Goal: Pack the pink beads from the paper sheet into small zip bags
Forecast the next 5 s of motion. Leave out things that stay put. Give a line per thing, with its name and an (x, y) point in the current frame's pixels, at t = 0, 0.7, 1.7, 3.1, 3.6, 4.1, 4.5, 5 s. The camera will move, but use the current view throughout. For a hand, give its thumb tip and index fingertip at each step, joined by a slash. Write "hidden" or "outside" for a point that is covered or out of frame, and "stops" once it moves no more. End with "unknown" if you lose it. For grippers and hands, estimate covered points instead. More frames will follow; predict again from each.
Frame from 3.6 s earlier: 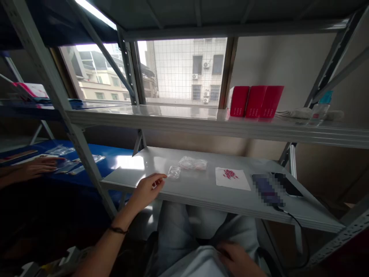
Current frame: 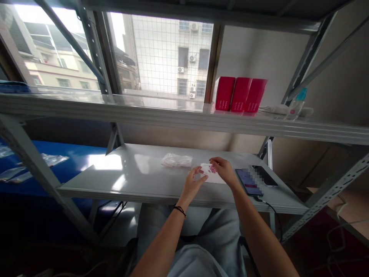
small clear zip bag: (200, 173) (199, 175) (196, 173) (191, 242) (191, 240) (192, 242) (192, 243) (192, 246)
left hand: (206, 175)/(202, 167) (206, 175)/(202, 168) (201, 170)/(201, 168) (187, 227)/(186, 236) (188, 228)/(187, 235) (189, 229)/(186, 237) (190, 231)/(188, 239) (193, 233)/(189, 243)
right hand: (210, 162)/(207, 163) (207, 171)/(208, 168) (213, 161)/(210, 162) (196, 228)/(199, 238) (196, 227)/(199, 238) (196, 229)/(199, 240) (195, 230)/(197, 240) (193, 231)/(194, 242)

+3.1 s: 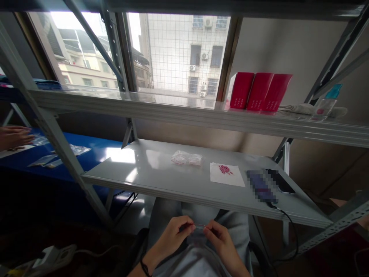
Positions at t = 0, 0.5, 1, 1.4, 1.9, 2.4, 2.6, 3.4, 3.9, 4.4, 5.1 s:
small clear zip bag: (198, 239) (198, 238) (199, 240) (199, 241) (199, 244) (202, 235) (197, 205) (196, 185) stops
small clear zip bag: hidden hidden hidden hidden hidden hidden hidden hidden (198, 213) (196, 235) (193, 243)
left hand: (195, 225)/(193, 234) (196, 225)/(194, 232) (197, 226)/(193, 234) (197, 229)/(195, 236) (200, 231)/(196, 241) (201, 227)/(196, 238) (195, 190)/(192, 198) (180, 156)/(182, 156) (195, 223)/(206, 213) (192, 233)/(203, 227) (196, 266)/(203, 232)
right hand: (204, 227)/(206, 237) (204, 226)/(206, 237) (203, 228)/(206, 239) (203, 228)/(203, 239) (200, 229)/(201, 240) (208, 227)/(216, 240) (218, 192)/(226, 207) (221, 201)/(222, 210) (212, 239)/(202, 233) (194, 245)/(190, 247) (205, 262)/(193, 263)

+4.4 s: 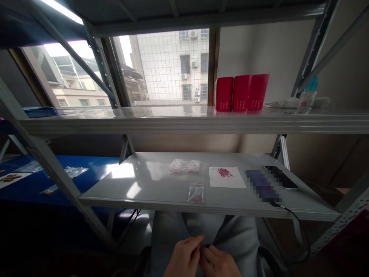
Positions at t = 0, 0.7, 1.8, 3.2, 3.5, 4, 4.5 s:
small clear zip bag: (202, 247) (200, 256) (224, 182) (216, 180) stops
left hand: (197, 246)/(208, 237) outside/(209, 243) (231, 182)/(227, 174) (222, 176)/(220, 173) stops
right hand: (201, 258)/(197, 261) (215, 276)/outside (231, 171)/(230, 175) stops

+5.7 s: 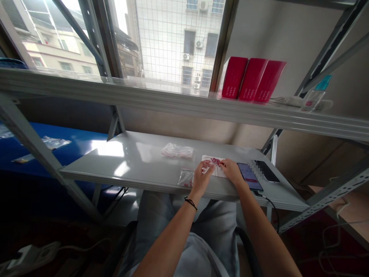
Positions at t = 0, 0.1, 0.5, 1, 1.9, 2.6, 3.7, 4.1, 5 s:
small clear zip bag: (207, 168) (207, 168) (207, 168) (209, 168) (185, 228) (185, 228) (188, 232) (165, 179) (172, 177)
left hand: (213, 165)/(211, 163) (213, 165)/(211, 163) (213, 166)/(211, 162) (216, 168)/(212, 162) (183, 219)/(184, 228) (183, 216)/(182, 226) (187, 225)/(181, 237) (167, 165)/(163, 171) (176, 153)/(178, 147)
right hand: (221, 164)/(219, 164) (220, 165)/(219, 166) (221, 162)/(219, 164) (214, 159)/(210, 160) (189, 233)/(185, 236) (193, 221)/(194, 231) (190, 226)/(200, 237) (199, 200)/(195, 196) (188, 188)/(186, 184)

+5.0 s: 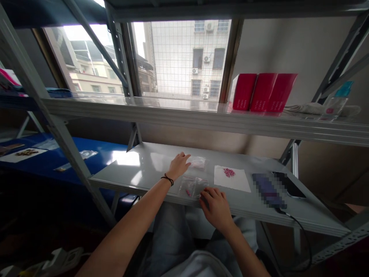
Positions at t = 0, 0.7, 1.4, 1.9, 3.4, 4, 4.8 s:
small clear zip bag: hidden (206, 207) (196, 249) (198, 252) (221, 178) stops
left hand: (190, 163)/(191, 156) (196, 224)/(212, 214) (200, 270)/(205, 236) (204, 276)/(207, 245) (228, 174)/(224, 170) stops
right hand: (202, 199)/(200, 195) (214, 246)/(201, 235) (197, 261)/(194, 258) (211, 268)/(200, 267) (236, 175)/(232, 175) (238, 176)/(235, 176) (238, 179)/(237, 181)

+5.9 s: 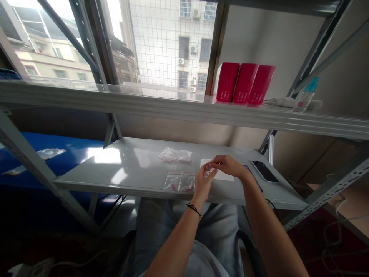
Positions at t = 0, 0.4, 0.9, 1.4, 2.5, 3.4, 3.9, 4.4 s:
small clear zip bag: (208, 171) (204, 171) (205, 170) (205, 170) (182, 242) (187, 236) (188, 237) (187, 243)
right hand: (212, 163)/(210, 166) (214, 167)/(212, 168) (213, 166)/(211, 168) (213, 164)/(211, 166) (189, 241)/(185, 245) (194, 227)/(195, 237) (192, 228)/(195, 239) (187, 236)/(197, 245)

